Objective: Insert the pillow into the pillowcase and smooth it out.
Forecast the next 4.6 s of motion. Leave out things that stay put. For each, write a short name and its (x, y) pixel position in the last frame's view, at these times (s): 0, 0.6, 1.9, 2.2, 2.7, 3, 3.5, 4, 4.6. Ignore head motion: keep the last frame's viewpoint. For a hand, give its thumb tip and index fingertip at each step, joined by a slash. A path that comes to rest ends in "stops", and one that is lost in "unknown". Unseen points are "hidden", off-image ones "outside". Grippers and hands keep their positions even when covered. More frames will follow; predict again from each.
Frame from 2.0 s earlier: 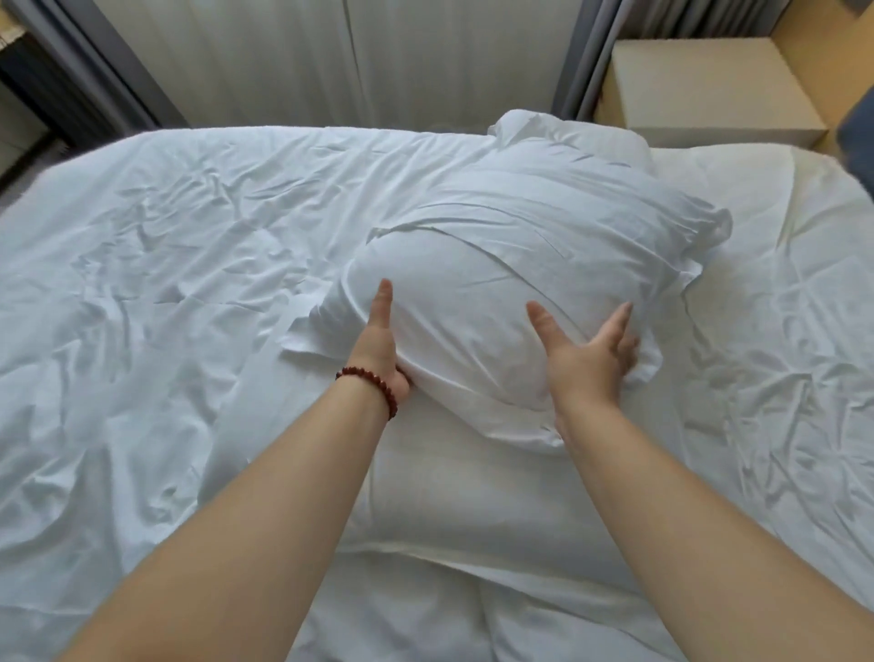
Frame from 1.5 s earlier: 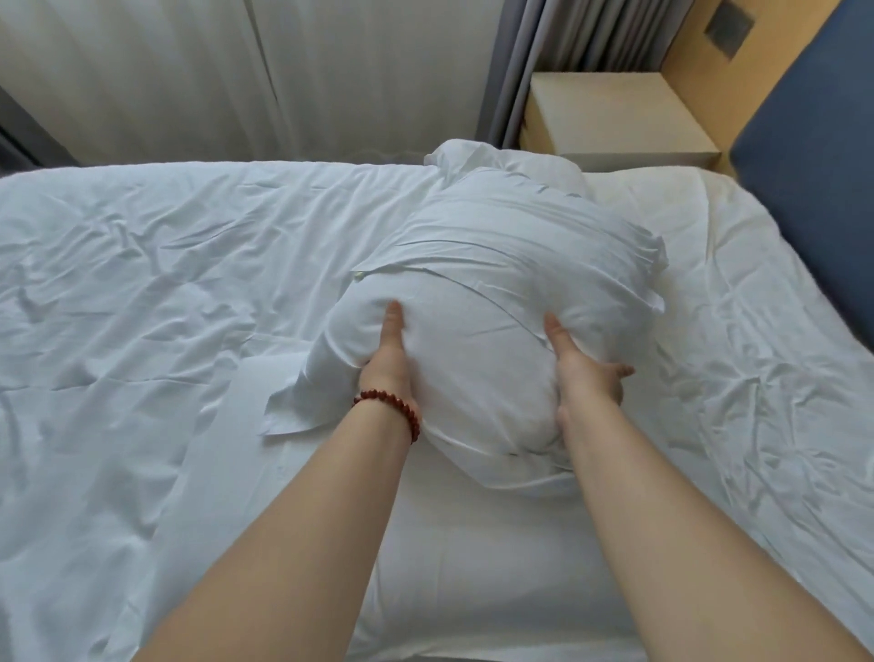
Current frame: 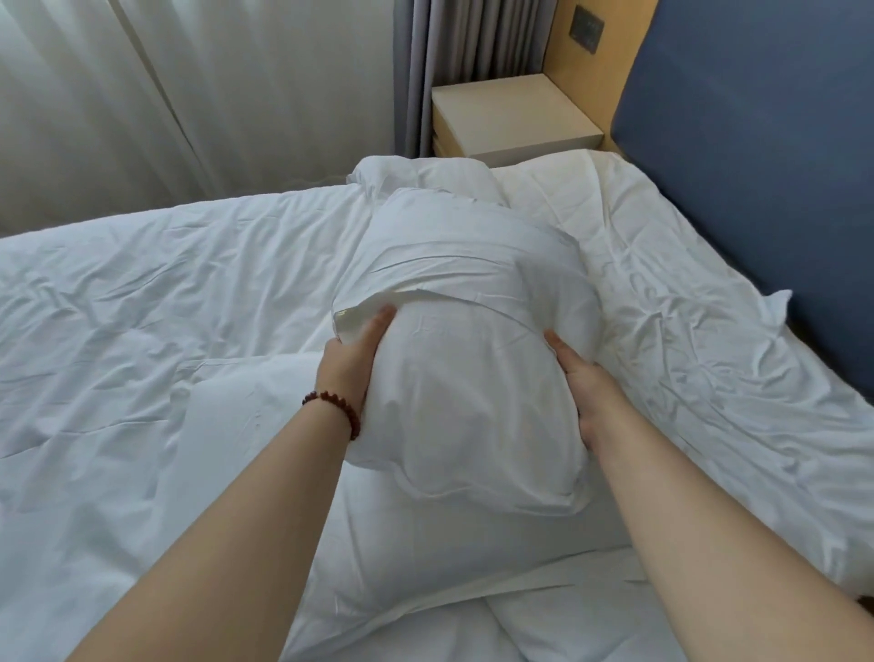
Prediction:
soft white pillow in a flanged pillowcase: (471, 328) (681, 414) (814, 401) outside outside outside (676, 188) (638, 212) (803, 183)
left hand: (391, 301)/(378, 331) (633, 396)/(532, 392) (759, 375)/(683, 404) (833, 334)/(751, 374) outside/(841, 209) (862, 145)/(770, 195) (608, 168)/(570, 193) (584, 255)/(558, 274) (730, 162)/(697, 216)
right hand: (550, 323)/(556, 351) (779, 381)/(767, 373) (853, 359)/(814, 375) outside/(863, 299) outside outside (728, 161)/(712, 181) (688, 219)/(697, 207) (769, 317)/(794, 223)

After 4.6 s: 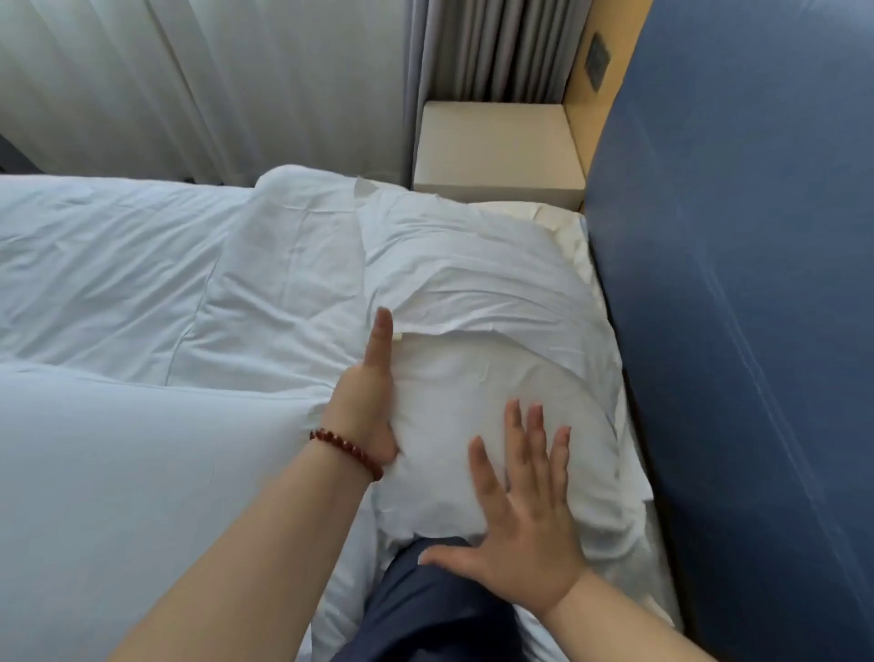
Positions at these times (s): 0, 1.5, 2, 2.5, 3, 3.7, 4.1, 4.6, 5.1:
soft white pillow in a flanged pillowcase: (498, 362) (648, 287) (484, 181) (447, 206) (440, 215) (445, 208) (520, 259) (510, 265) (514, 253)
left hand: (389, 300)/(426, 352) (610, 9)/(598, 68) (423, 159)/(369, 126) (400, 248)/(348, 265) (385, 261)/(364, 328) (366, 214)/(346, 256) (433, 221)/(401, 231) (420, 223)/(381, 217) (500, 252)/(487, 230)
right hand: (414, 545)/(472, 420) (675, 333)/(833, 185) (503, 122)/(594, 39) (487, 150)/(536, 141) (464, 167)/(512, 159) (486, 152)/(530, 153) (580, 159)/(621, 172) (594, 191)/(642, 206) (623, 231)/(660, 252)

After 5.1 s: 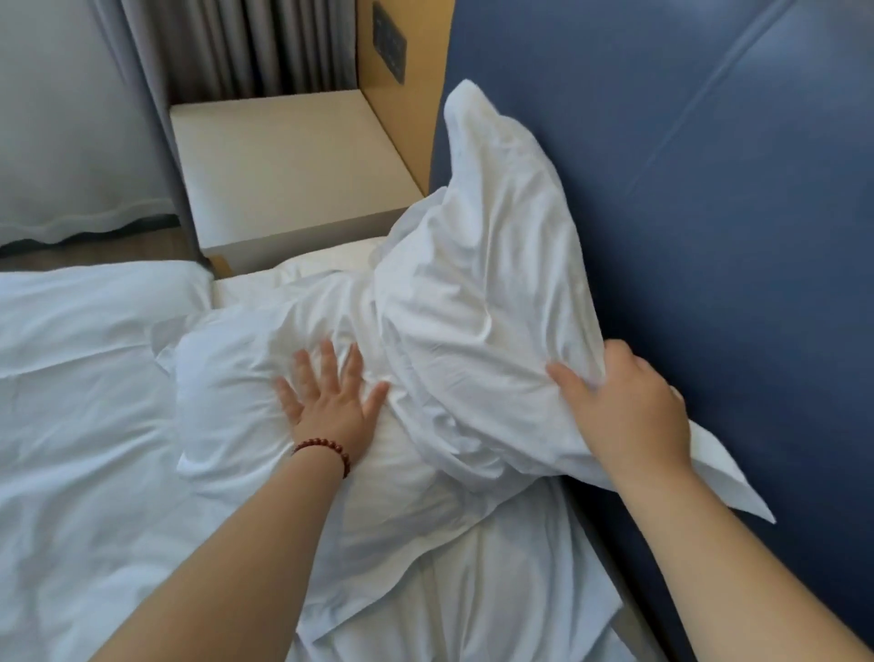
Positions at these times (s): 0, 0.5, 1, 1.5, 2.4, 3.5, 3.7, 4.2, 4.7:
soft white pillow in a flanged pillowcase: (410, 396) (436, 398) (446, 394) (417, 375) (409, 437) (359, 481) (355, 480) (334, 490) (353, 461)
left hand: (383, 381)/(349, 343) (399, 343)/(367, 311) (443, 321)/(425, 272) (368, 389)/(354, 348) (296, 515)/(282, 466) (217, 578)/(222, 576) (210, 540)/(227, 528) (202, 526)/(220, 518) (178, 471)/(189, 462)
right hand: (555, 361)/(602, 376) (644, 410)/(664, 423) (493, 405)/(485, 364) (405, 450)/(403, 390) (331, 533)/(422, 527) (253, 628)/(253, 640) (262, 641)/(273, 644) (178, 634)/(227, 582) (224, 498)/(232, 454)

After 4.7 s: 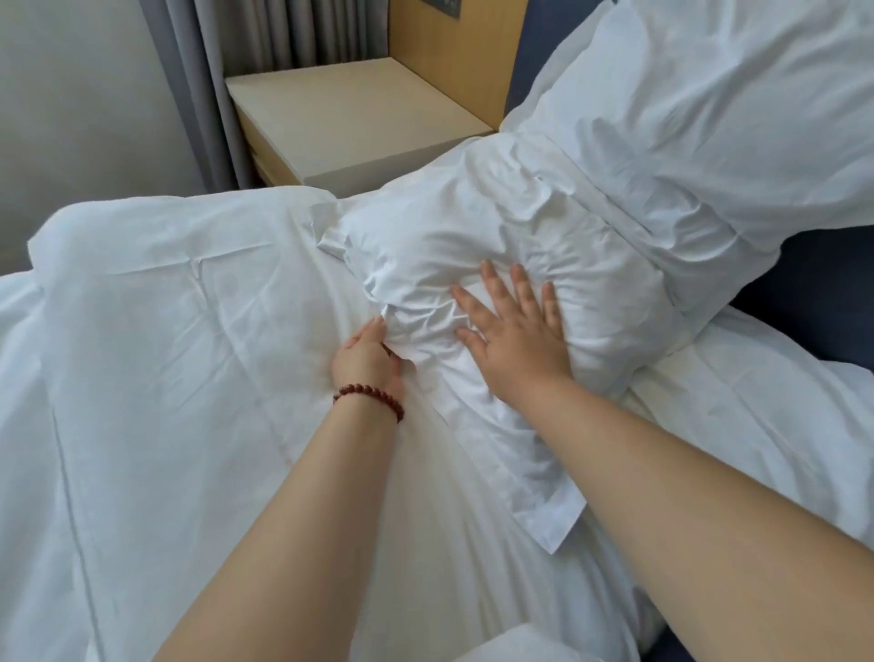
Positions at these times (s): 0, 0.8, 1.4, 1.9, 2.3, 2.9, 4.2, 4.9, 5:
soft white pillow in a flanged pillowcase: (615, 232) (564, 219) (528, 211) (540, 200) (545, 197) (572, 193) (619, 236) (642, 249) (643, 247)
left hand: (390, 321)/(394, 317) (353, 265)/(362, 265) (322, 257)/(327, 256) (297, 196)/(303, 195) (399, 224)/(406, 201) (450, 270)/(451, 237) (445, 345)/(447, 357) (456, 370)/(458, 365) (522, 354)/(528, 354)
right hand: (460, 325)/(456, 280) (400, 306)/(412, 241) (397, 280)/(408, 226) (400, 256)/(420, 211) (412, 230)/(431, 196) (524, 229)/(537, 183) (574, 406)/(571, 419) (615, 425)/(595, 451) (619, 408)/(611, 413)

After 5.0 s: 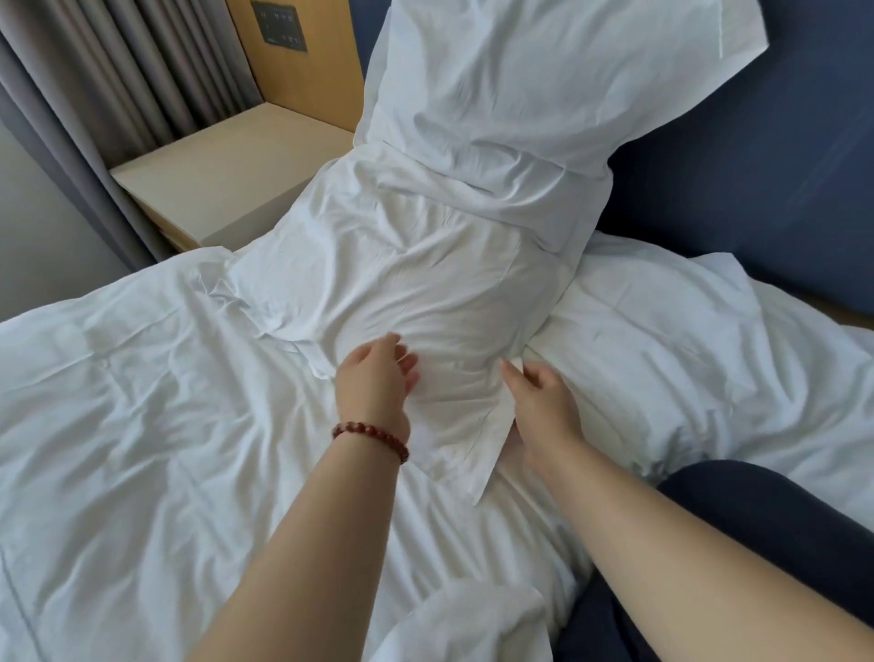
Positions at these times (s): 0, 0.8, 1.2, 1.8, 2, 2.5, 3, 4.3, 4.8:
soft white pillow in a flanged pillowcase: (471, 212) (490, 206) (491, 197) (488, 186) (491, 190) (484, 190) (486, 197) (464, 209) (464, 209)
left hand: (392, 339)/(396, 338) (473, 42)/(430, 33) (485, 59)/(450, 51) (528, 44)/(505, 1) (529, 25)/outside outside (451, 51)/(417, 16) (432, 354)/(397, 312) (462, 331)/(429, 292)
right hand: (498, 358)/(502, 364) (595, 33)/(679, 23) (619, 45)/(688, 14) (599, 3)/outside outside (647, 20)/(653, 1) (515, 132)/(510, 84) (447, 403)/(440, 340) (489, 356)/(499, 289)

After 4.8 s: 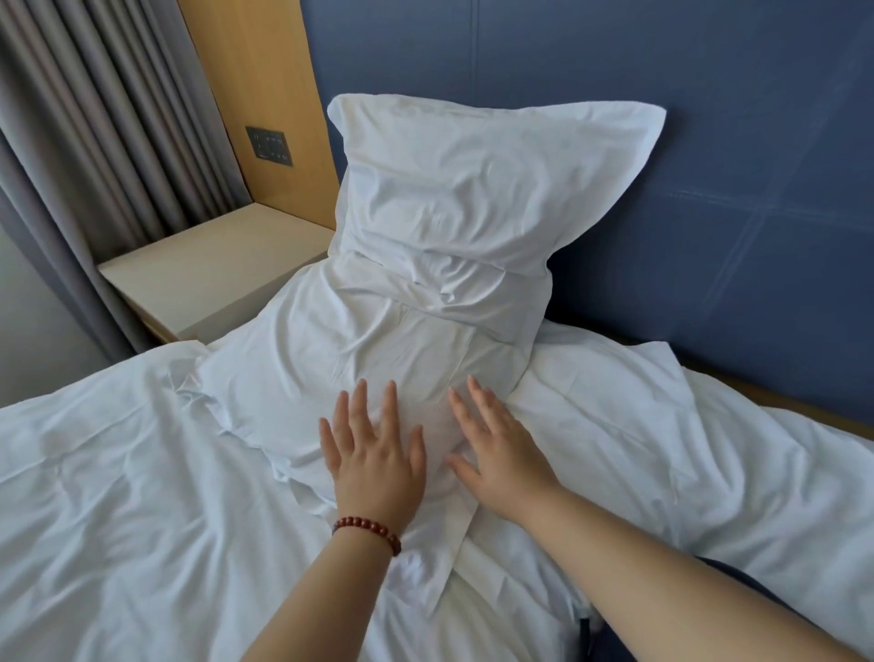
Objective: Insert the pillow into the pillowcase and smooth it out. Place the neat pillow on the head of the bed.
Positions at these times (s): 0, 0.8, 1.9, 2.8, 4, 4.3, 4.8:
left hand: (416, 430)/(387, 391) (523, 457)/(496, 422) (621, 533)/(570, 505) (725, 658)/(642, 626) unknown
right hand: (443, 453)/(451, 387) (548, 455)/(538, 420) (668, 513)/(625, 471) (784, 607)/(734, 546) outside outside unknown

